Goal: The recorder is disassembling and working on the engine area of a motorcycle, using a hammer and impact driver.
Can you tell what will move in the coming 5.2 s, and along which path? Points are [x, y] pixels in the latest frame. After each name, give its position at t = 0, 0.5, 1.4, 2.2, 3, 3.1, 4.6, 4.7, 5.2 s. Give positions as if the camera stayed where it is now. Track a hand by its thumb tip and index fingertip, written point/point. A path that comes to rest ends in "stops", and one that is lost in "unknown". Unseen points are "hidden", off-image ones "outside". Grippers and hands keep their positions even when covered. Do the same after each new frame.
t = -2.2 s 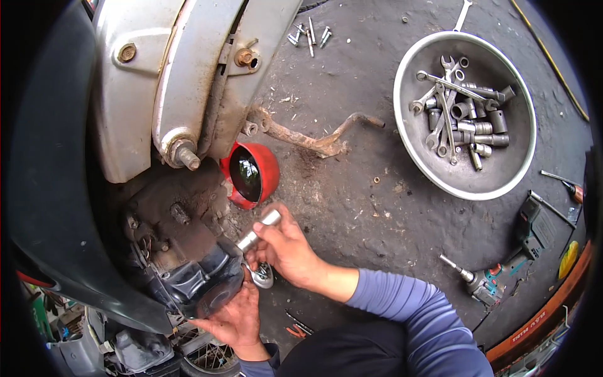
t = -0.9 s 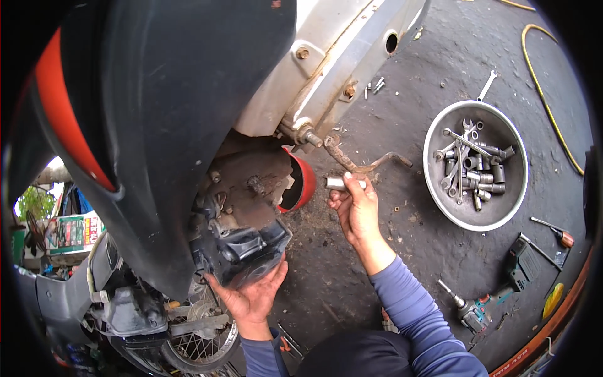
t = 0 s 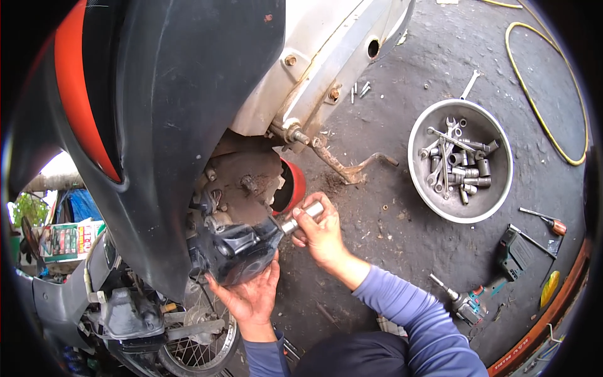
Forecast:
long silver socket: [302, 217] [382, 201] hidden hidden hidden hidden hidden hidden hidden
black Honda engine side cover: [240, 251] [258, 236] [332, 153] [320, 156] [294, 192] [294, 192] [237, 246] stops
steel sledge hammer: hidden hidden hidden hidden hidden hidden [215, 237] [268, 287] [295, 332]
left hand: [203, 275]/[239, 242] [217, 274]/[250, 241] [316, 268]/[308, 259] [283, 263]/[282, 259] [287, 259]/[290, 258] [281, 254]/[283, 254] [247, 262]/[235, 250] [276, 312]/[269, 302] [279, 350]/[267, 330]
right hand: [299, 198]/[305, 195] [381, 196]/[386, 187] [421, 237]/[422, 224] [264, 228]/[292, 186] [279, 247]/[291, 210] [283, 249]/[292, 212] [343, 307]/[340, 282] [324, 317]/[304, 297] [299, 351]/[312, 344]

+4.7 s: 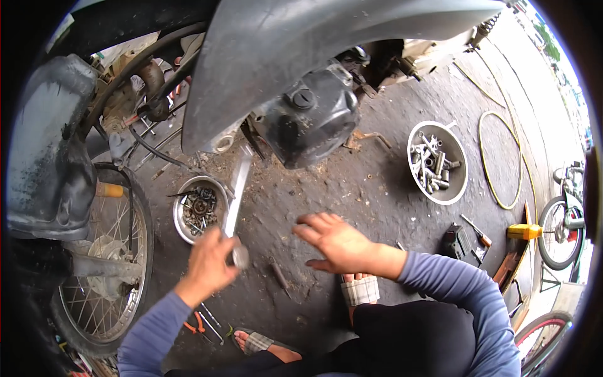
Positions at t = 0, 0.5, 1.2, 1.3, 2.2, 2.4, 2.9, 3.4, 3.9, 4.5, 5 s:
steel sledge hammer: [236, 221] [274, 283] [357, 184] [353, 178] [341, 173] [350, 180] [353, 181] [352, 179] [354, 173] [362, 191] [407, 253]
left hand: [237, 260]/[233, 241] [283, 297]/[280, 260] [227, 204]/[240, 189] [233, 206]/[244, 190] [262, 206]/[266, 193] [266, 214]/[269, 199] [269, 211]/[274, 198] unknown
right hand: [316, 263]/[300, 232] [289, 307]/[297, 299] [323, 156]/[316, 160] [325, 155]/[319, 160] [314, 158]/[310, 165] [315, 159]/[311, 165] [310, 158]/[308, 159] [312, 158]/[309, 158] [314, 158]/[313, 157] [326, 172]/[324, 180] [396, 263]/[403, 266]

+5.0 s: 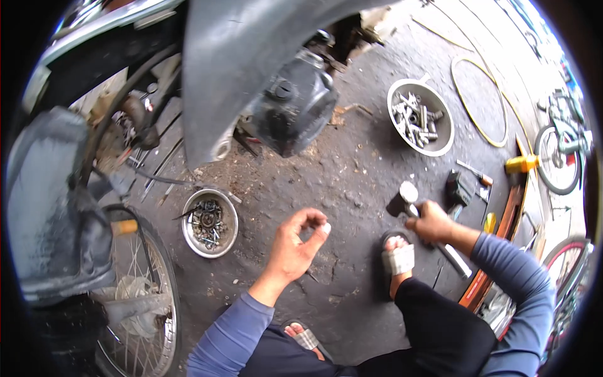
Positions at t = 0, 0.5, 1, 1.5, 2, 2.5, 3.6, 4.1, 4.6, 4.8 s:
black Honda engine side cover: [292, 108] [292, 108] [294, 113] [289, 119] [286, 122] [289, 117] [313, 114] [344, 117] [350, 125] [364, 113]
steel sledge hammer: [415, 209] [375, 147] [347, 101] [344, 114] [342, 110] [354, 95] [398, 176] stops
left hand: [327, 229]/[324, 220] [242, 156]/[265, 143] [234, 138]/[255, 127] [227, 150]/[259, 134] [233, 149]/[255, 135] [243, 143]/[264, 128] [260, 190]/[234, 162] [270, 195]/[249, 159] [251, 196]/[250, 162] [243, 202]/[246, 169]
right hand: [407, 221]/[414, 222] [360, 160]/[365, 167] [328, 119]/[326, 125] [329, 132]/[322, 136] [329, 125]/[324, 128] [339, 121]/[333, 114] [318, 97]/[328, 85] [326, 102]/[353, 82] [342, 106]/[355, 86] [370, 103]/[386, 89]

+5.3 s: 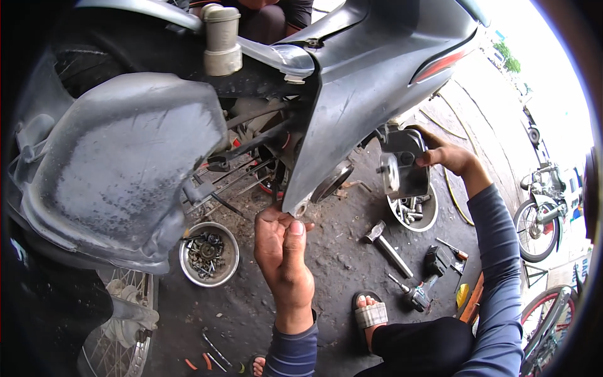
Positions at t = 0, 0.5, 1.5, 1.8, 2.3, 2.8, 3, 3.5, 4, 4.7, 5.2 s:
black Honda engine side cover: [405, 164] [392, 165] [387, 161] stops
left hand: [294, 224]/[292, 202] [334, 228]/[325, 212] [376, 226]/[361, 209] [362, 225]/[352, 216] [368, 234]/[365, 226] [345, 255]/[338, 244] [352, 255]/[348, 247] [322, 251]/[339, 239] [298, 229]/[295, 205] [312, 229]/[298, 217] [313, 199]/[300, 193]
right hand: [418, 161]/[405, 134] [401, 138]/[378, 149] [401, 162]/[367, 161] [402, 170]/[365, 173] [405, 167]/[366, 169] [356, 271]/[351, 268] [360, 275]/[354, 271] [362, 263]/[364, 256] [315, 233]/[311, 189] [340, 258]/[341, 261] [341, 305]/[343, 306]

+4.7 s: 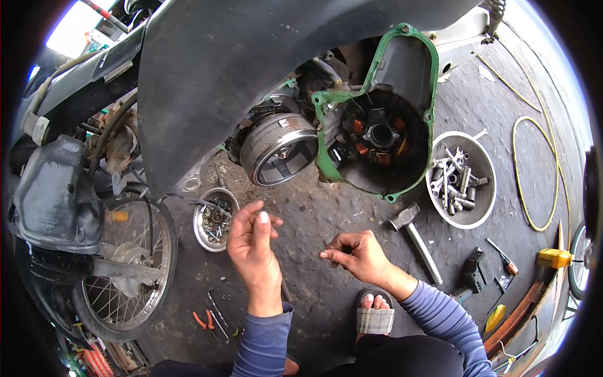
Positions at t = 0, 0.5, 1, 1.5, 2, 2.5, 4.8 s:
black Honda engine side cover: [379, 124] [379, 124] [379, 124] [379, 124] [379, 124] [399, 131] [378, 133]
left hand: [268, 217]/[258, 199] [274, 178]/[269, 167] [284, 171]/[260, 163] [282, 157]/[294, 170] [306, 190]/[306, 193] [398, 43]/[399, 23] [306, 327]/[304, 323]
right hand: [325, 252]/[332, 255] [335, 300]/[341, 300] [336, 323]/[344, 320] [337, 320]/[343, 318] [339, 312]/[343, 312] [435, 133]/[379, 125] [407, 255]/[409, 258]

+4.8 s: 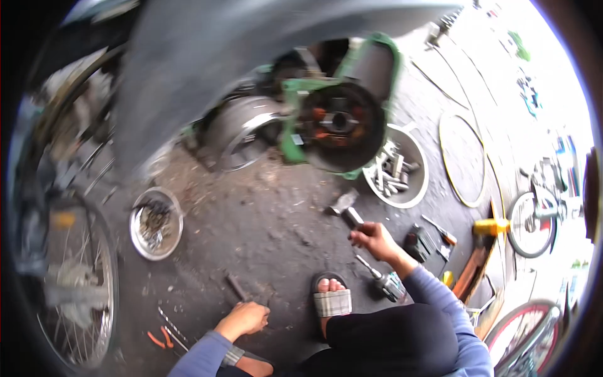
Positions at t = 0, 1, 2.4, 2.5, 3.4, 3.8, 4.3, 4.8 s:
left hand: [268, 324]/[264, 320] [375, 247]/[369, 242] unknown
right hand: [354, 235]/[355, 239] [435, 181]/[434, 175] unknown

